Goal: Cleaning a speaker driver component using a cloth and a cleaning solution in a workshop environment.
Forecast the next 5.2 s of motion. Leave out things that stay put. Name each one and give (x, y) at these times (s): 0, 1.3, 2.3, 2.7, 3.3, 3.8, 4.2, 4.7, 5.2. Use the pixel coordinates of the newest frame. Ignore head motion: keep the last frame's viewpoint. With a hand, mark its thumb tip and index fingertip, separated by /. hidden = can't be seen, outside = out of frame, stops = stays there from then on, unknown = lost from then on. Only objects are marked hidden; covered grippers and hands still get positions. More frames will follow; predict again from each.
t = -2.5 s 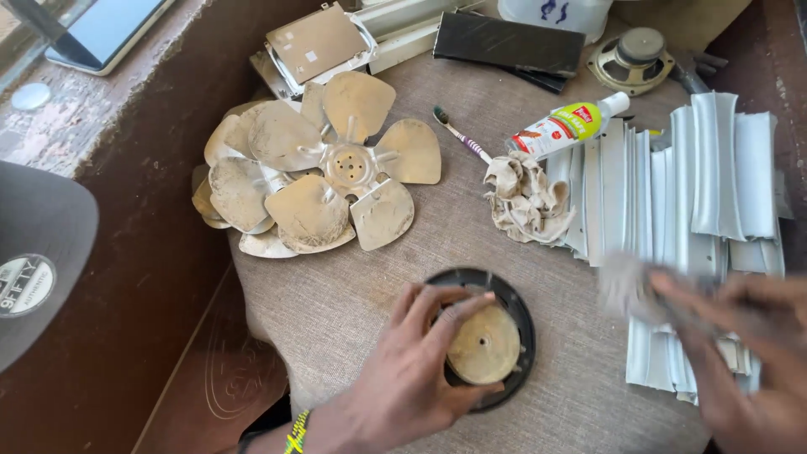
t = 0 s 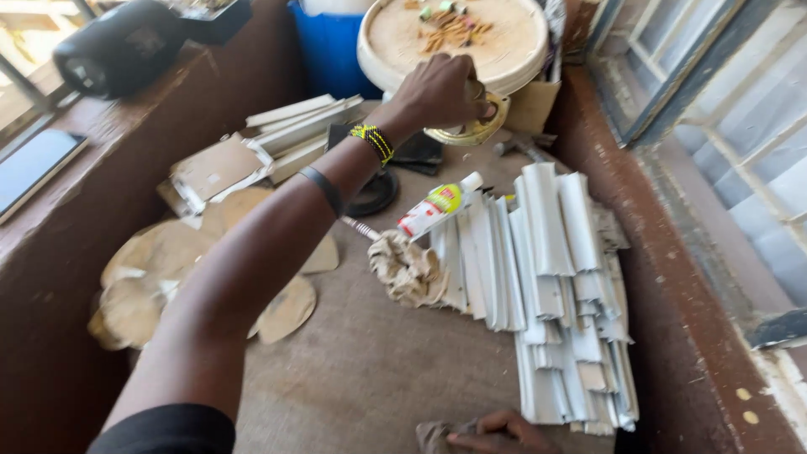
brass-framed speaker driver: (467, 116) (363, 380) stops
grey cleaning cloth: (441, 438) (385, 320) (363, 355) (363, 355) (363, 355) (360, 339) stops
clear bottle with green and red label: (438, 206) (438, 206) (406, 270) (423, 285) (419, 306) (446, 307) (406, 329) (413, 332) (427, 335)
left hand: (489, 111)/(467, 86) (383, 315)/(376, 324) (398, 257)/(400, 190) (403, 256)/(413, 216) (403, 257)/(407, 229) (359, 366)/(379, 314) (360, 365)/(377, 331) stops
right hand: (454, 441)/(476, 446) (453, 283)/(448, 207) (407, 246)/(423, 165) (403, 330)/(443, 216) (407, 308)/(444, 242) (446, 333)/(428, 272) (452, 327)/(391, 290) (458, 321)/(403, 295) (483, 343)/(415, 298)

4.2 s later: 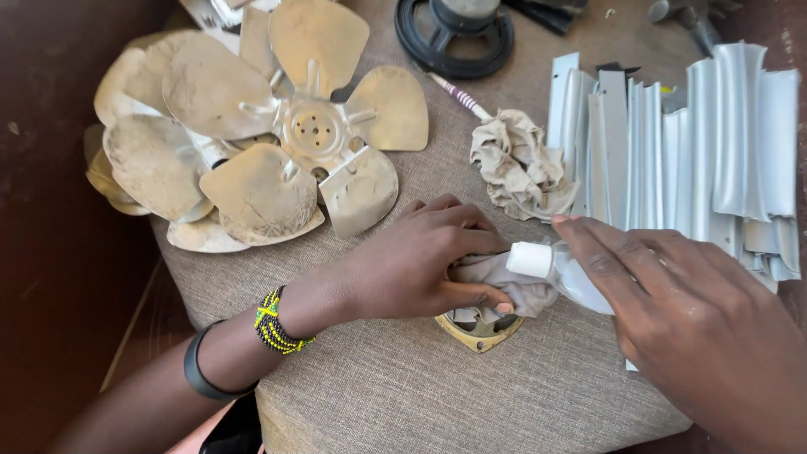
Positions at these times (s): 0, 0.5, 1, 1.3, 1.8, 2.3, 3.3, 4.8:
grey cleaning cloth: (504, 284) (500, 284) (505, 279) (512, 282) (520, 286) (526, 288) (536, 285) (580, 333)
clear bottle with green and red label: (583, 276) (589, 280) (606, 286) (607, 279) (742, 99) outside outside outside
left hand: (506, 309)/(509, 260) (502, 311)/(511, 264) (505, 308)/(513, 258) (507, 310)/(514, 262) (512, 315)/(520, 261) (517, 317)/(511, 267) (525, 313)/(525, 262) (557, 333)/(570, 351)
right hand: (638, 280)/(564, 215) (636, 271)/(564, 221) (663, 303)/(584, 229) (672, 299)/(587, 223) (736, 91)/outside outside (621, 4)/outside (555, 344)/(573, 329)

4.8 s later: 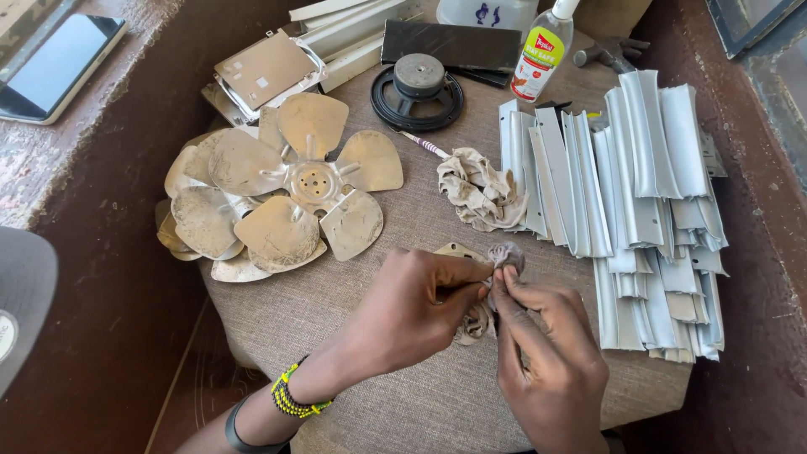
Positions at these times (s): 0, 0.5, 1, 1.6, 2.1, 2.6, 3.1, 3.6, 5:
brass-framed speaker driver: (459, 271) (459, 271) (459, 271) (451, 301) (448, 299) (446, 295) (452, 290) (448, 298) (458, 288)
grey cleaning cloth: (494, 284) (526, 278) (634, 238) (463, 263) (463, 255) (461, 267) (487, 267) (464, 265) (500, 275)
left hand: (483, 289)/(496, 302) (484, 282)/(506, 264) (454, 297)/(461, 217) (451, 316)/(456, 255) (452, 315)/(446, 265) (429, 296)/(451, 257) (448, 320)/(455, 260) (437, 301)/(450, 258) (456, 322)/(460, 256)
right hand: (492, 304)/(494, 285) (579, 307)/(574, 268) (643, 257)/(678, 255) (479, 329)/(452, 302) (468, 305)/(444, 274) (468, 329)/(436, 303) (514, 337)/(485, 290) (484, 330)/(438, 304) (518, 338)/(506, 296)

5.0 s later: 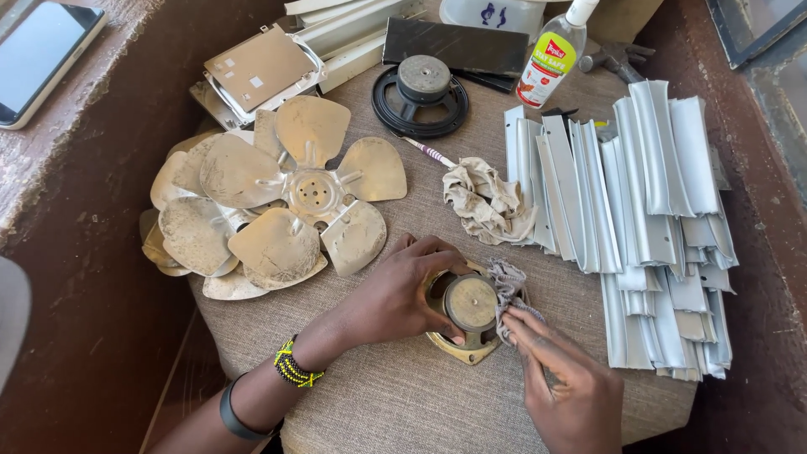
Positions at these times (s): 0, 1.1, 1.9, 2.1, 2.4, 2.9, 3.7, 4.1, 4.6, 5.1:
brass-framed speaker driver: (469, 310) (462, 310) (458, 319) (459, 318) (480, 329) (504, 291) (511, 299) (515, 309) (509, 295) (508, 302)
grey cleaning cloth: (511, 295) (499, 311) (483, 290) (484, 301) (512, 321) (528, 303) (512, 342) (464, 385) (525, 339) (532, 292)
left hand: (468, 346)/(471, 275) (437, 286)/(441, 254) (454, 298)/(474, 269) (454, 291)/(472, 288) (472, 293)/(507, 287) (512, 267)/(521, 252) (523, 280)/(531, 268) (522, 274)/(534, 261) (526, 277)/(529, 262) (509, 271)/(516, 257)
right hand: (529, 360)/(518, 317) (496, 347)/(487, 294) (464, 355)/(445, 327) (458, 350)/(443, 316) (510, 333)/(523, 300) (519, 321)/(528, 292) (516, 340)/(513, 323) (478, 370)/(456, 370) (526, 328)/(512, 320) (536, 305)/(532, 278)

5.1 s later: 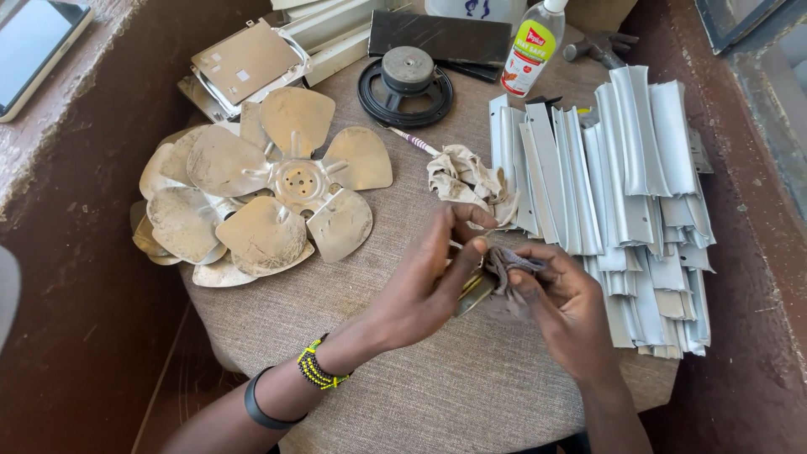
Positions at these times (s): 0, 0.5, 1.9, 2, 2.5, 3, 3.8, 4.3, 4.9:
brass-framed speaker driver: (479, 274) (458, 278) (462, 251) (462, 256) (451, 265) (450, 272) (452, 275) (456, 264) (457, 268)
grey cleaning cloth: (512, 271) (575, 290) (487, 297) (496, 301) (469, 280) (455, 318) (463, 314) (506, 310) (523, 288)
left hand: (482, 246)/(490, 233) (463, 228)/(474, 216) (424, 222)/(431, 219) (425, 222)/(430, 225) (439, 247)/(427, 246) (430, 245)/(421, 249) (438, 234)/(414, 237) (430, 219)/(412, 227) (419, 218)/(418, 228)
right hand: (516, 284)/(513, 258) (585, 297)/(603, 264) (478, 304)/(498, 280) (489, 307)/(509, 282) (467, 282)/(472, 265) (451, 316)/(455, 302) (455, 323)/(463, 321) (505, 312)/(514, 284) (524, 299)/(543, 282)

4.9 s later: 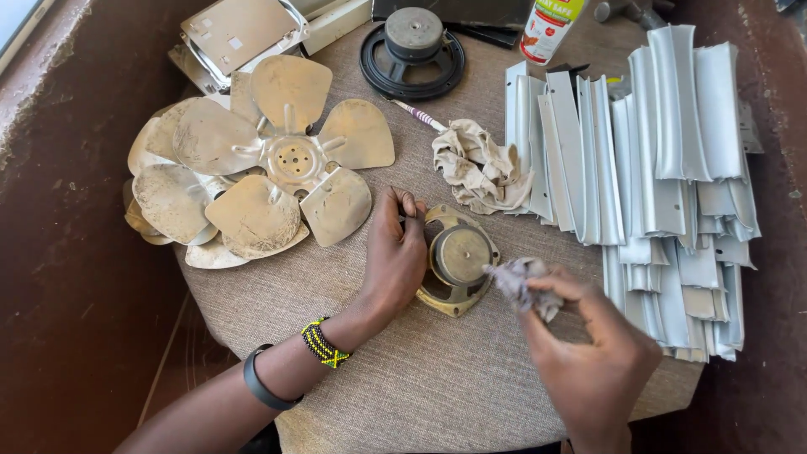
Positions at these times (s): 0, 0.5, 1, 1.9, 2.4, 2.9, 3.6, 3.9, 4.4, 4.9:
brass-framed speaker driver: (455, 259) (457, 259) (455, 259) (461, 262) (461, 266) (459, 273) (455, 284) (454, 277) (467, 275) (477, 291)
grey cleaning cloth: (526, 285) (431, 322) (469, 326) (466, 321) (437, 311) (432, 325) (478, 273) (458, 283) (453, 276) (499, 255)
left hand: (415, 204)/(413, 215) (413, 215)/(412, 220) (408, 223)/(413, 221) (431, 211)/(434, 229) (428, 223)/(462, 199) (421, 221)/(465, 217) (420, 245)/(504, 216) (407, 230)/(493, 218) (410, 227)/(504, 225) (422, 233)/(489, 212)
right hand: (527, 296)/(549, 279) (436, 341)/(434, 321) (491, 332)/(476, 320) (474, 341)/(484, 328) (436, 333)/(438, 330) (429, 342)/(431, 324) (475, 265)/(481, 241) (456, 295)/(460, 277) (463, 280)/(468, 267) (517, 260)/(519, 230)

